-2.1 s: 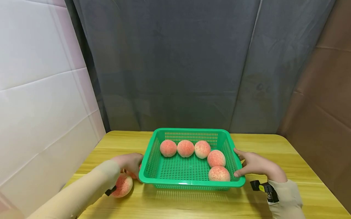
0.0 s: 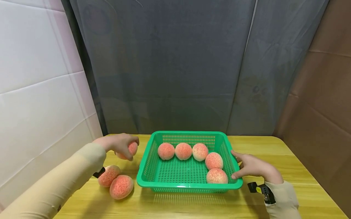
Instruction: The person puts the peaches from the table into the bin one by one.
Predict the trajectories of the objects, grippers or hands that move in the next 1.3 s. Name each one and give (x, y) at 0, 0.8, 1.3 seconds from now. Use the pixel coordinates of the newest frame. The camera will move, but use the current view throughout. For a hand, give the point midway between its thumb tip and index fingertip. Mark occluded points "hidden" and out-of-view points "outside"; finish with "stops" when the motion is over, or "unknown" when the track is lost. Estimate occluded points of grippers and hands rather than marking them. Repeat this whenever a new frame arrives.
pink peach: (127, 150) (143, 144) (156, 144)
left hand: (129, 153) (141, 147) (155, 146)

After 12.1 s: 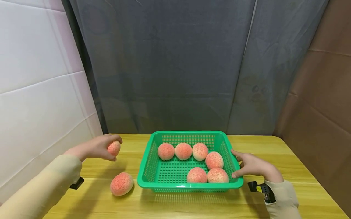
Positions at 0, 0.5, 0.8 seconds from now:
pink and yellow peach: (112, 148) (131, 139) (144, 137)
left hand: (113, 151) (131, 142) (142, 140)

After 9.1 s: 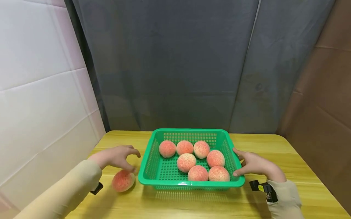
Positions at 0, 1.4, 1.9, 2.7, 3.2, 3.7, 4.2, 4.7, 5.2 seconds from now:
pink peach: (123, 181) (127, 185) (123, 176) (127, 150) (152, 149) (165, 157) (164, 162) (163, 168) (163, 172)

